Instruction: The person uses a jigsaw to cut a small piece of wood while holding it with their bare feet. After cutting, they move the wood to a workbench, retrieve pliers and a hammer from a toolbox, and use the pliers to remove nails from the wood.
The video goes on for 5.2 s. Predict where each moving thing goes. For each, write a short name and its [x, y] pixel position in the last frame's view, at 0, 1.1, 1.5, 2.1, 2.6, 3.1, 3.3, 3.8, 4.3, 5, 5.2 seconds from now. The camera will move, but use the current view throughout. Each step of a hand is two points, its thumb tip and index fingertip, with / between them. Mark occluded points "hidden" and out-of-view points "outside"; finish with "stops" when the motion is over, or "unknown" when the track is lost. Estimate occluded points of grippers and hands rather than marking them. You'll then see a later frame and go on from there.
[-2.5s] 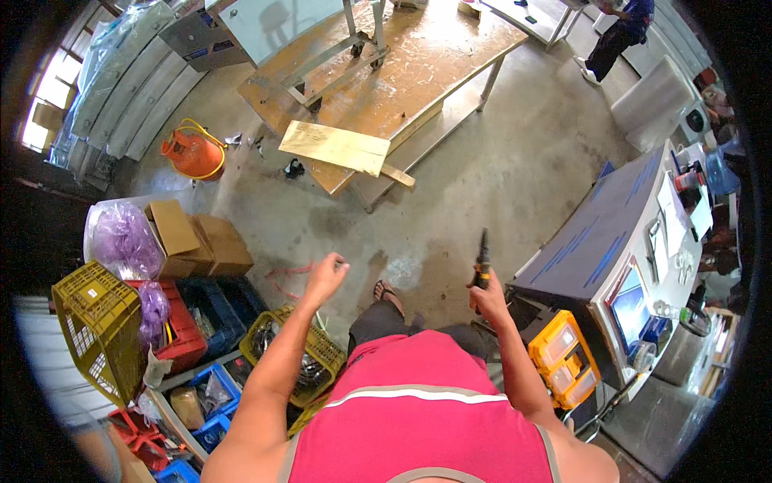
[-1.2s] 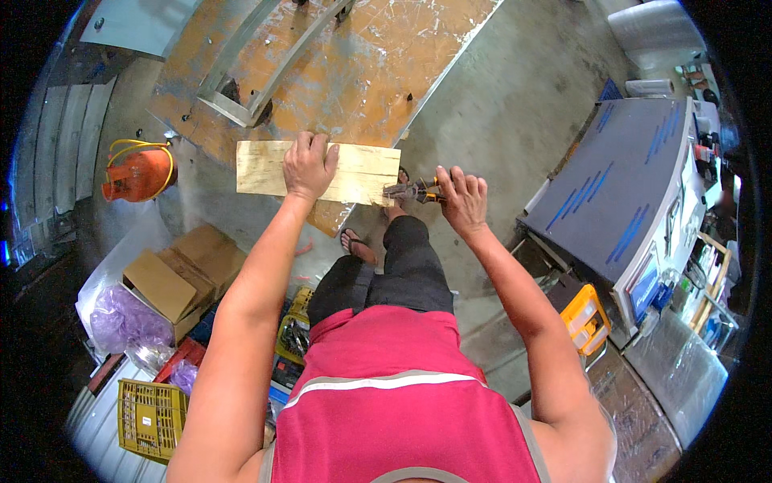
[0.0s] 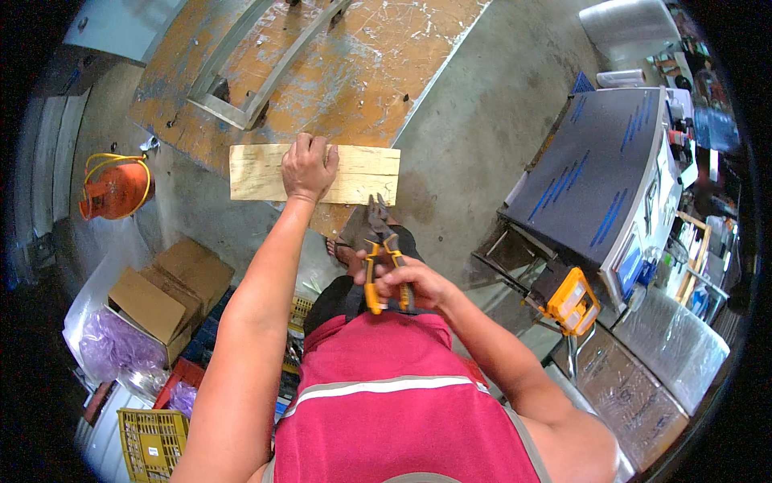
yellow and black pliers: [384, 248] [383, 233] [397, 252] [420, 207] [422, 197] [431, 204] [449, 218] [429, 294] [472, 259] [437, 195] [436, 196]
right hand: [387, 279]/[360, 255] [381, 245]/[366, 240] [399, 285]/[380, 267] [434, 226]/[440, 194] [438, 203]/[441, 174] [451, 226]/[451, 193] [435, 239]/[440, 227] [421, 313]/[416, 297] [496, 269]/[452, 257] [464, 197]/[451, 171] [462, 200]/[453, 171]

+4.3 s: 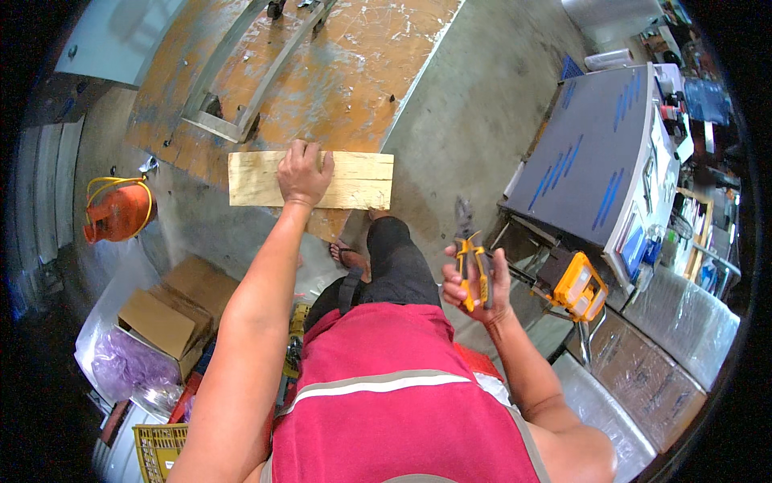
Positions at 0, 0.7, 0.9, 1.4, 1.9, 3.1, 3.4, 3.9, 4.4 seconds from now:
yellow and black pliers: [469, 250] [431, 191] [431, 192] [411, 190] [411, 192] [412, 201] [455, 225] [432, 227] [417, 239]
right hand: [494, 258]/[450, 250] [458, 190]/[443, 166] [457, 194]/[445, 166] [438, 186]/[429, 163] [432, 190]/[430, 175] [423, 210]/[429, 201] [435, 233]/[438, 231] [421, 248]/[429, 233] [390, 242]/[399, 238]

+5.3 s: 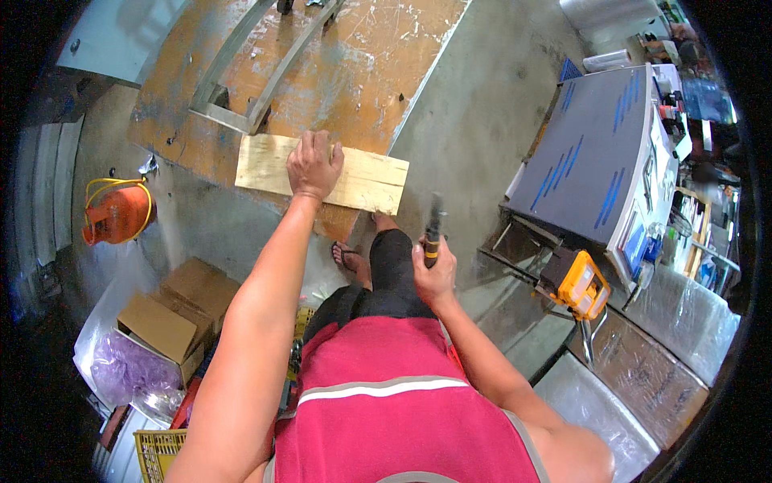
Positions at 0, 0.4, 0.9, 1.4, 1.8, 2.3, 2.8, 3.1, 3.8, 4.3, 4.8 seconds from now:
light wooden plank: [322, 173] [322, 172] [340, 185] [307, 131] [307, 133] [307, 133] [270, 25] outside outside outside [284, 23]
yellow and black pliers: [433, 233] [464, 189] [457, 166] [441, 132] [369, 81] [360, 78] [410, 63] [378, 54] [374, 57] stops
left hand: [338, 146]/[326, 136] [346, 162]/[331, 140] [332, 219]/[340, 166] [329, 165]/[286, 123] [334, 167]/[295, 126] [332, 169]/[296, 128] [279, 94]/[232, 36] [279, 55]/[250, 1] [300, 29]/outside [306, 32]/outside [297, 59]/[270, 19]
right hand: [415, 238]/[421, 237] [457, 210]/[439, 196] [450, 183]/[436, 175] [440, 156]/[452, 133] [379, 108]/[384, 91] [368, 102]/[379, 88] [408, 91]/[422, 77] [385, 83]/[399, 62] [382, 92]/[393, 59] [379, 75]/[390, 44] outside

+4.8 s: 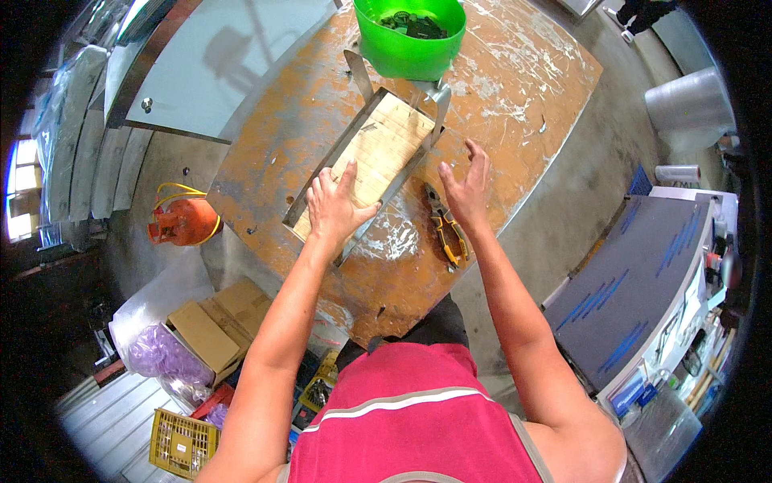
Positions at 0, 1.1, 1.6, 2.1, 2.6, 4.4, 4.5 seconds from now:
light wooden plank: [365, 165] [366, 180] [369, 176] [374, 179] [363, 172] [351, 181] [351, 181]
left hand: [373, 207]/[352, 159] [320, 230]/[308, 222] [351, 143]/[318, 135] [370, 136]/[343, 139] [356, 122]/[341, 120] [457, 389]/[460, 377] [463, 390]/[466, 378]
right hand: [442, 164]/[469, 140] [423, 134]/[440, 123] [415, 125]/[438, 128] [410, 131]/[432, 136] [413, 161]/[449, 150] [557, 478]/[563, 477] [559, 474]/[565, 474]

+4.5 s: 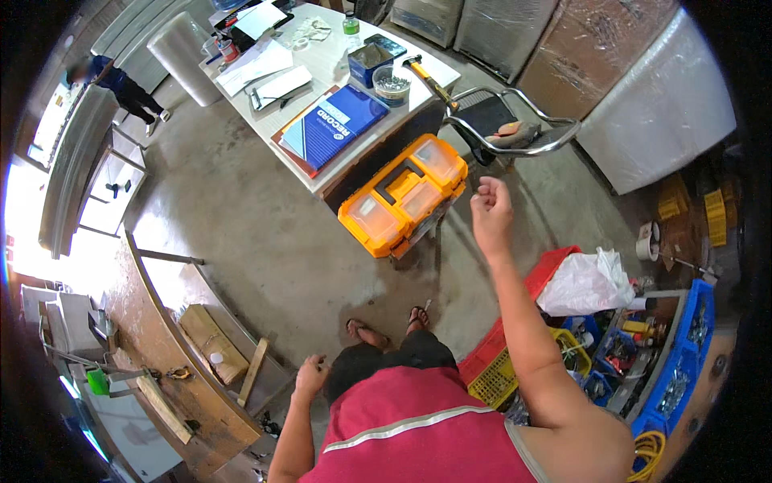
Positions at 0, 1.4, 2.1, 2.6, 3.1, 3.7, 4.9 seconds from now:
claw hammer with yellow and black handle: [429, 82] [466, 104] [155, 368] [146, 371] stops
left hand: [326, 365]/[320, 358] [341, 430]/[341, 430] [198, 430]/[190, 429] [163, 377]/[155, 374] stops
right hand: [472, 199]/[479, 181] [407, 161]/[406, 152] [180, 381]/[179, 370] [159, 383]/[160, 373] stops

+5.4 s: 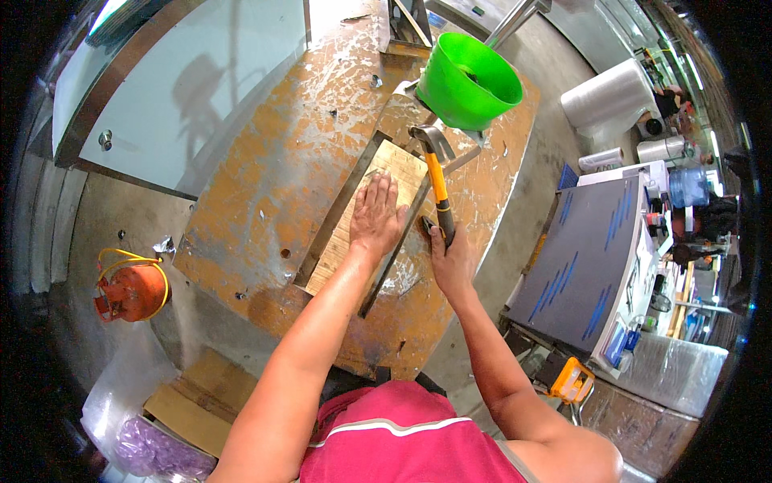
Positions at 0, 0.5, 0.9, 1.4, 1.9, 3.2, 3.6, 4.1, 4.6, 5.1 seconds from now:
light wooden plank: [367, 220] [367, 220] [367, 220] [367, 220] [376, 238] stops
claw hammer with yellow and black handle: [439, 181] [427, 189] [433, 183] [451, 237] [446, 295] [403, 350] [420, 334] [416, 201] [407, 191] [403, 190]
metal trolley frame with green bowl attached: [364, 222] [364, 222] [364, 222] [364, 222] [373, 236] [379, 240] stops
left hand: [403, 207]/[391, 179] [403, 208]/[391, 180] [403, 206]/[391, 180] [347, 206]/[325, 188] [349, 251]/[341, 249] [362, 268]/[350, 254] stops
right hand: [431, 228]/[445, 233] [427, 232]/[442, 236] [429, 231]/[443, 234] [443, 282]/[450, 283] [438, 334]/[445, 327] [386, 374]/[382, 375] [400, 364]/[406, 359] [404, 236]/[418, 236] [398, 223]/[414, 224] [396, 229]/[411, 230]

